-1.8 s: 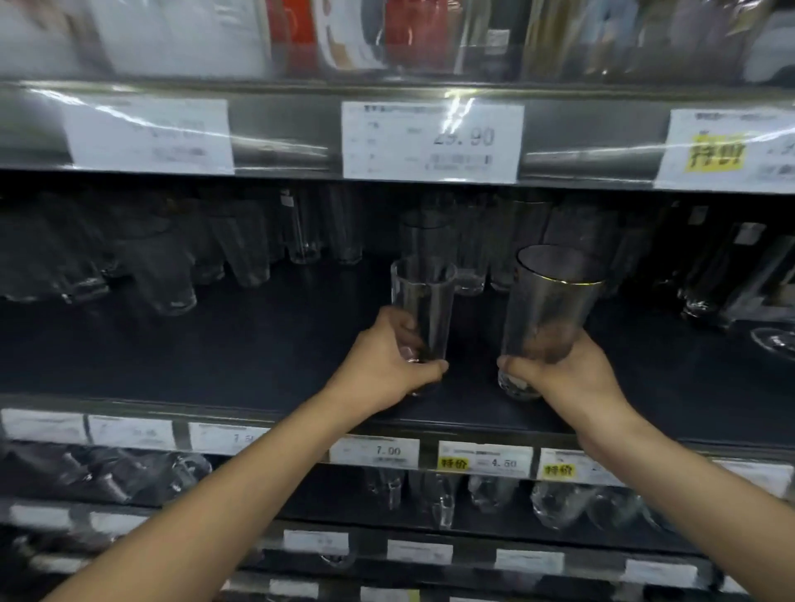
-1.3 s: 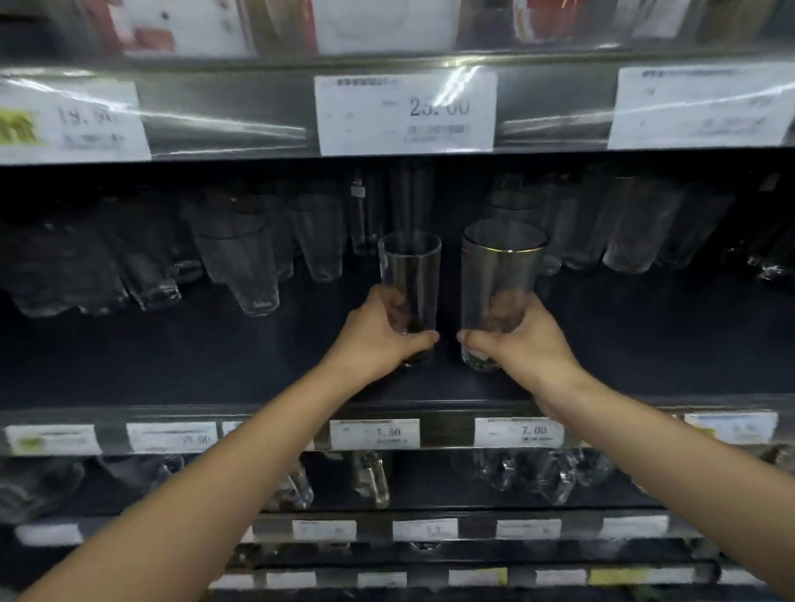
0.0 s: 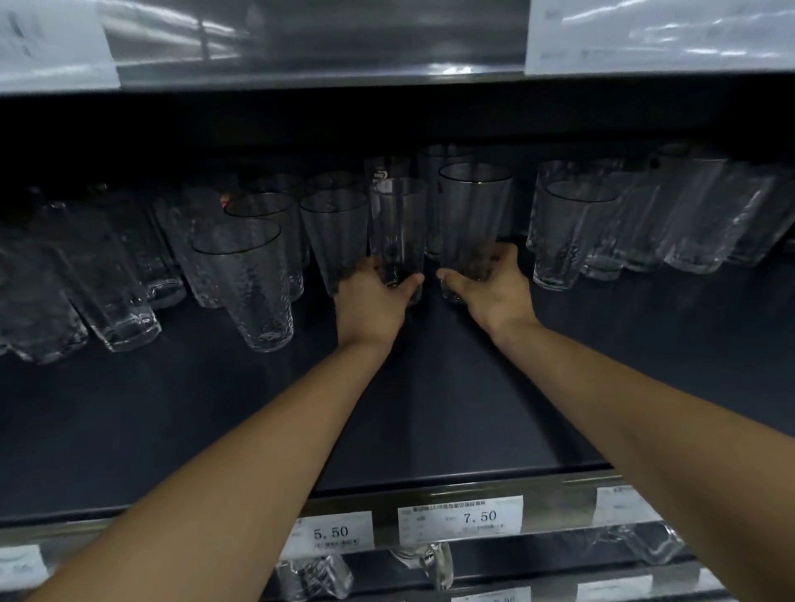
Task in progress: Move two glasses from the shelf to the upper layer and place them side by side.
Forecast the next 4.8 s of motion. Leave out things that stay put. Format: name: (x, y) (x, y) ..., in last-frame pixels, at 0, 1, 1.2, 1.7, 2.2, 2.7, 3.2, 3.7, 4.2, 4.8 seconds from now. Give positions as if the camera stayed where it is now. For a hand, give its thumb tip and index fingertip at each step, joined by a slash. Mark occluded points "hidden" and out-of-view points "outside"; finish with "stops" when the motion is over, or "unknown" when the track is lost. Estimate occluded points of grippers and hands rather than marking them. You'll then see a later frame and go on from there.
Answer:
tall gold-rimmed glass: (470, 230) (461, 221) (462, 221) (461, 221) (460, 221) (457, 221) (453, 229) stops
left hand: (419, 272)/(393, 263) (416, 257)/(387, 261) (415, 257)/(387, 266) (417, 255)/(386, 260) (416, 255)/(388, 267) (411, 274)/(397, 289) (616, 337)/(604, 315) outside outside/(730, 238) (760, 229)/(685, 225)
right hand: (444, 272)/(480, 256) (440, 257)/(463, 251) (441, 257)/(466, 250) (444, 257)/(465, 252) (442, 257)/(466, 250) (442, 259)/(469, 251) (682, 314)/(687, 312) outside outside outside

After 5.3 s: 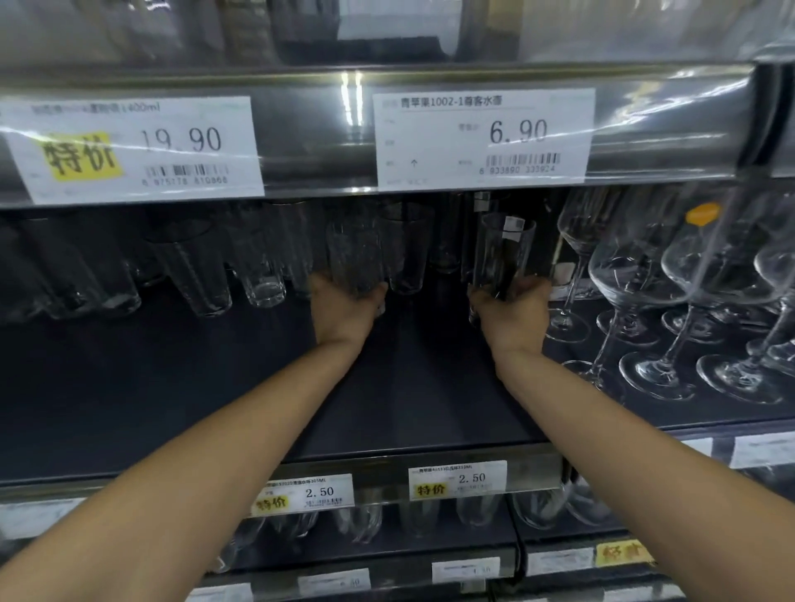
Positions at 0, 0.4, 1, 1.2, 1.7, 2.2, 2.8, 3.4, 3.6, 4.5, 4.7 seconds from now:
bark-textured glass: (356, 261) (342, 306) (88, 395) outside outside outside outside outside outside outside outside
clear straight glass with sticker: (501, 266) (473, 307) (280, 350) (163, 379) outside outside outside outside outside outside outside
left hand: (385, 286)/(341, 276) (375, 325)/(326, 293) (162, 418)/(72, 363) outside outside outside outside outside outside outside outside
right hand: (471, 285)/(512, 284) (437, 334)/(466, 302) (230, 407)/(253, 334) (106, 449)/(126, 369) outside outside outside outside outside outside outside

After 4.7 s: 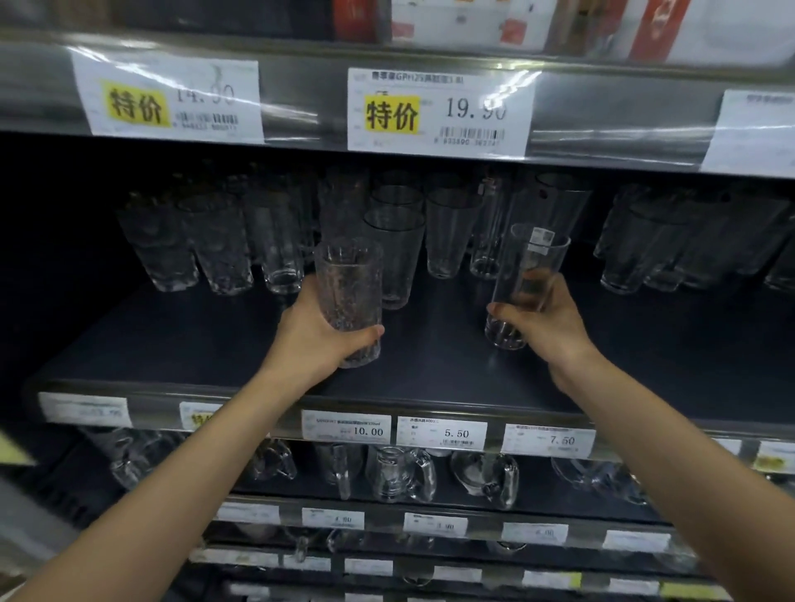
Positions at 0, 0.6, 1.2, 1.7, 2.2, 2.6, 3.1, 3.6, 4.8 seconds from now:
bark-textured glass: (352, 302) (329, 280) (329, 265) (331, 250) (331, 248) (330, 249) (328, 248) (326, 249) (324, 242)
clear straight glass with sticker: (525, 287) (517, 277) (515, 268) (504, 254) (505, 251) (503, 250) (503, 250) (500, 251) (497, 245)
left hand: (383, 327)/(339, 279) (357, 310)/(338, 282) (358, 291)/(310, 268) (350, 272)/(317, 262) (351, 270)/(314, 268) (351, 270)/(311, 269) (350, 268)/(309, 270) (350, 269)/(310, 281) (332, 283)/(319, 291)
right hand: (491, 307)/(517, 278) (484, 294)/(517, 271) (483, 292)/(527, 279) (479, 282)/(518, 266) (486, 281)/(510, 267) (484, 279)/(504, 268) (488, 279)/(502, 275) (486, 279)/(499, 274) (486, 282)/(506, 272)

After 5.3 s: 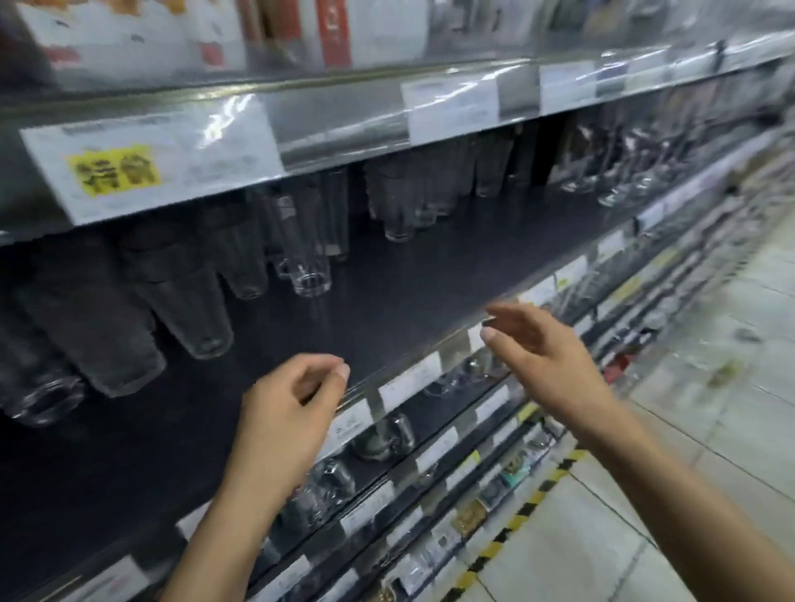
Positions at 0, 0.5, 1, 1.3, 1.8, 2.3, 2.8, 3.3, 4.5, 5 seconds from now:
short gold-rimmed dimpled glass: hidden (501, 166) (501, 166) (501, 166) (501, 166) (499, 162) (499, 163) (519, 189) (671, 381) (441, 425)
clear straight glass with sticker: hidden (530, 154) (530, 154) (530, 154) (530, 154) (530, 148) (522, 150) (550, 167) (588, 270) (478, 286)
left hand: (346, 369)/(353, 366) (611, 322)/(620, 323) (623, 223)/(624, 229) (575, 188)/(571, 192) (536, 178)/(510, 176) (515, 168)/(478, 172) (514, 172)/(482, 174) (544, 196)/(504, 201) (644, 354)/(625, 379) (467, 398)/(397, 412)
right hand: (480, 330)/(480, 309) (724, 358)/(725, 344) (701, 237)/(692, 227) (614, 188)/(609, 181) (539, 176)/(543, 170) (527, 169)/(538, 155) (519, 167)/(531, 158) (547, 184)/(547, 169) (603, 318)/(579, 273) (473, 339)/(459, 285)

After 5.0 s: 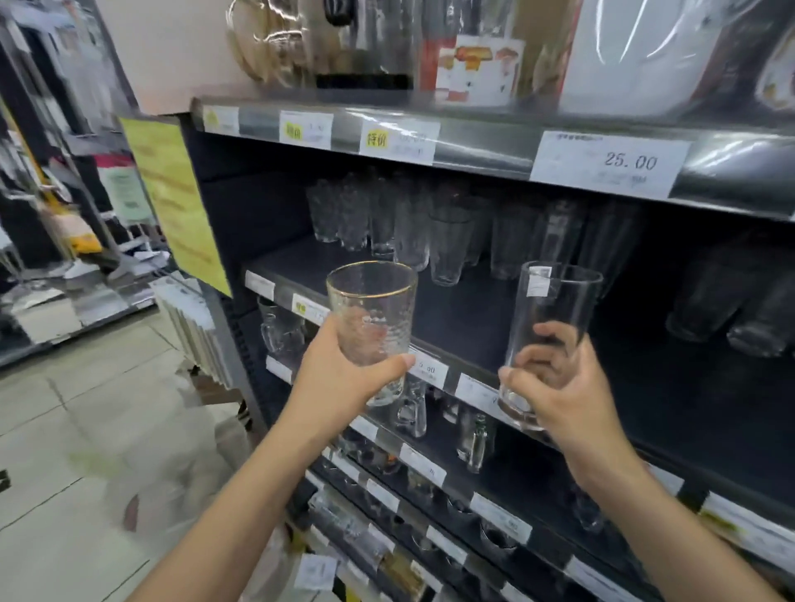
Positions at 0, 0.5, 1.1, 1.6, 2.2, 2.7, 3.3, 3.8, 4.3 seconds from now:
short gold-rimmed dimpled glass: (374, 331) (444, 283) (469, 271) (483, 264) (487, 256) (489, 254) stops
clear straight glass with sticker: (548, 344) (578, 311) (522, 292) (527, 288) (528, 283) (531, 281) stops
left hand: (415, 358)/(378, 315) (465, 313)/(450, 280) (480, 304)/(484, 283) (496, 290)/(485, 275) (496, 281)/(476, 279) (501, 279)/(475, 280) stops
right hand: (497, 370)/(530, 327) (541, 324)/(578, 301) (496, 303)/(536, 292) (499, 308)/(535, 294) (501, 305)/(531, 296) (505, 304)/(544, 296) (509, 305)/(548, 294) (512, 304)/(544, 292) (511, 303)/(540, 291)

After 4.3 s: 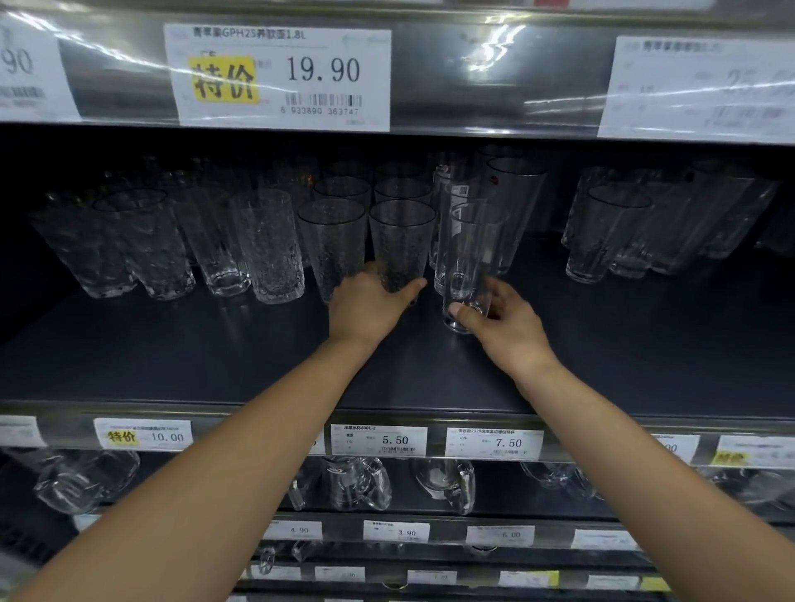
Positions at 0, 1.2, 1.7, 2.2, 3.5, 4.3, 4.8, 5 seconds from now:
short gold-rimmed dimpled glass: (401, 247) (436, 251) hidden hidden hidden hidden hidden hidden
bark-textured glass: hidden (731, 219) (731, 219) (731, 219) (745, 208) outside outside outside
left hand: (424, 275)/(387, 282) (654, 372)/(676, 376) outside outside/(772, 257) (768, 232)/(706, 227) outside outside outside
right hand: (451, 306)/(469, 279) outside outside outside (790, 229)/outside outside outside outside

